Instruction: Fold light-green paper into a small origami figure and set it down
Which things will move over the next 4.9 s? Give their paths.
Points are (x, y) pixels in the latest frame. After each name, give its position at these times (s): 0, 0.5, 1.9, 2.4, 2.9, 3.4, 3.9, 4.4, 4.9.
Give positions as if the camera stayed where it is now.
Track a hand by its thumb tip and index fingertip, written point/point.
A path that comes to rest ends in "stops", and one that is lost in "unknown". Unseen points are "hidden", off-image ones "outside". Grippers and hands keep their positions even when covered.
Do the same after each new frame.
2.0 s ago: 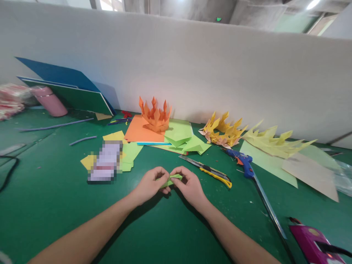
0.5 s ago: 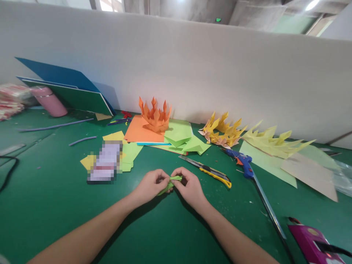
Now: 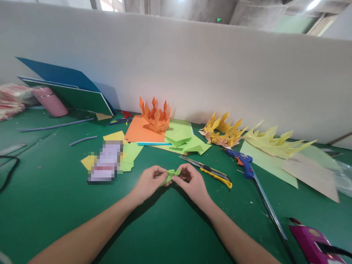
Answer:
small light-green origami figure: (171, 175) (169, 175) (167, 171) (163, 166) (163, 166) (165, 168) (166, 169) (167, 174) (166, 177)
left hand: (172, 175)/(168, 176) (172, 174)/(165, 172) (172, 174)/(170, 172) (165, 167)/(163, 165) (166, 167)/(166, 166) (170, 169)/(168, 165) (170, 166)/(167, 166) (172, 171)/(169, 171) (172, 174)/(169, 173)
right hand: (173, 177)/(177, 173) (173, 179)/(169, 182) (174, 177)/(171, 173) (170, 182)/(167, 171) (169, 182)/(166, 169) (169, 183)/(165, 173) (174, 181)/(167, 178) (172, 178)/(169, 176) (172, 178)/(169, 177)

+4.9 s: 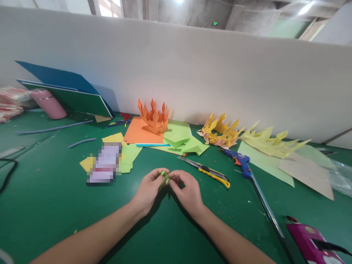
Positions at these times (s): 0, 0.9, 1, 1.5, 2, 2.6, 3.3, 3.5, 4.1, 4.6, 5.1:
right hand: (171, 179)/(168, 178) (171, 179)/(170, 178) (172, 178)/(171, 179) (172, 179)/(169, 180) (171, 180)/(169, 181) (173, 179)/(170, 181) (176, 176)/(175, 178) (174, 175)/(174, 178) (172, 176)/(172, 179) (171, 178)/(173, 175) (173, 180)/(169, 181)

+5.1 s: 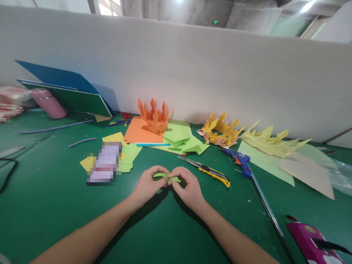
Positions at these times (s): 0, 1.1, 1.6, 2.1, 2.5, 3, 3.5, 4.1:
left hand: (171, 179)/(169, 175) (172, 178)/(164, 165) (172, 174)/(162, 167) (172, 176)/(162, 167) (172, 180)/(166, 171) (173, 181)/(167, 172) (172, 183)/(171, 174) (170, 181)/(168, 171)
right hand: (173, 179)/(169, 180) (171, 177)/(178, 174) (170, 176)/(176, 175) (172, 176)/(170, 175) (172, 177)/(170, 178) (174, 176)/(172, 180) (173, 176)/(174, 178) (171, 177)/(171, 178)

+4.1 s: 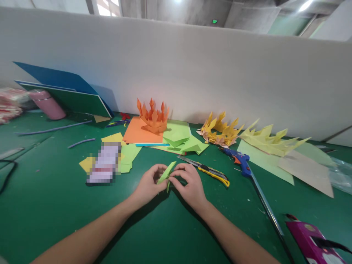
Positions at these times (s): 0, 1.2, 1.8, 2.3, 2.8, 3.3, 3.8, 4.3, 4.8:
small light-green origami figure: (167, 174) (169, 177) (167, 178) (167, 182) stops
left hand: (169, 181)/(168, 171) (168, 176)/(166, 174) (164, 178)/(168, 182) (167, 183)/(166, 185) (162, 182)/(163, 183) (164, 182)/(167, 185) (165, 181)/(166, 185) (165, 182)/(165, 185) (165, 177)/(165, 184)

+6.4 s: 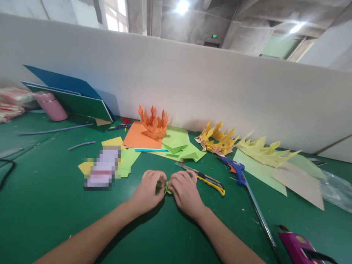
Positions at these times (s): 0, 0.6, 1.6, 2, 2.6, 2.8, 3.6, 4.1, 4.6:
small light-green origami figure: (167, 188) (166, 188) (143, 143) stops
creased light-green paper square: (189, 152) (189, 152) (189, 152) (188, 151) (160, 174) (161, 177) (165, 180) (171, 182) (171, 182)
left hand: (160, 187)/(165, 184) (164, 186)/(163, 191) (150, 153)/(152, 156) (168, 177)/(169, 179) (159, 167)/(163, 163) (163, 172)/(161, 172) (168, 184)/(170, 173) (168, 178)/(169, 184) (169, 183)/(165, 184)
right hand: (172, 185)/(169, 189) (168, 186)/(168, 190) (182, 172)/(178, 165) (185, 157)/(185, 150) (162, 198)/(155, 189) (170, 197)/(159, 190) (174, 183)/(169, 184) (176, 179)/(179, 182) (177, 178)/(179, 168)

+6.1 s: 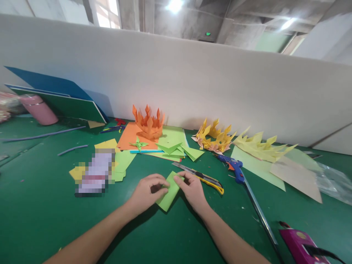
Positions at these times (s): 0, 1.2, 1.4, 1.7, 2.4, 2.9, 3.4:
creased light-green paper square: (169, 191) (163, 187) stops
left hand: (166, 189)/(170, 189) (160, 185)/(163, 186) (158, 184)/(162, 185) (160, 189)/(162, 186) (160, 188)/(162, 186) (158, 193)/(164, 182) (156, 206)/(164, 182)
right hand: (174, 176)/(175, 179) (165, 188)/(159, 189) (166, 188)/(160, 189) (165, 189)/(160, 190) (164, 190)/(159, 191) stops

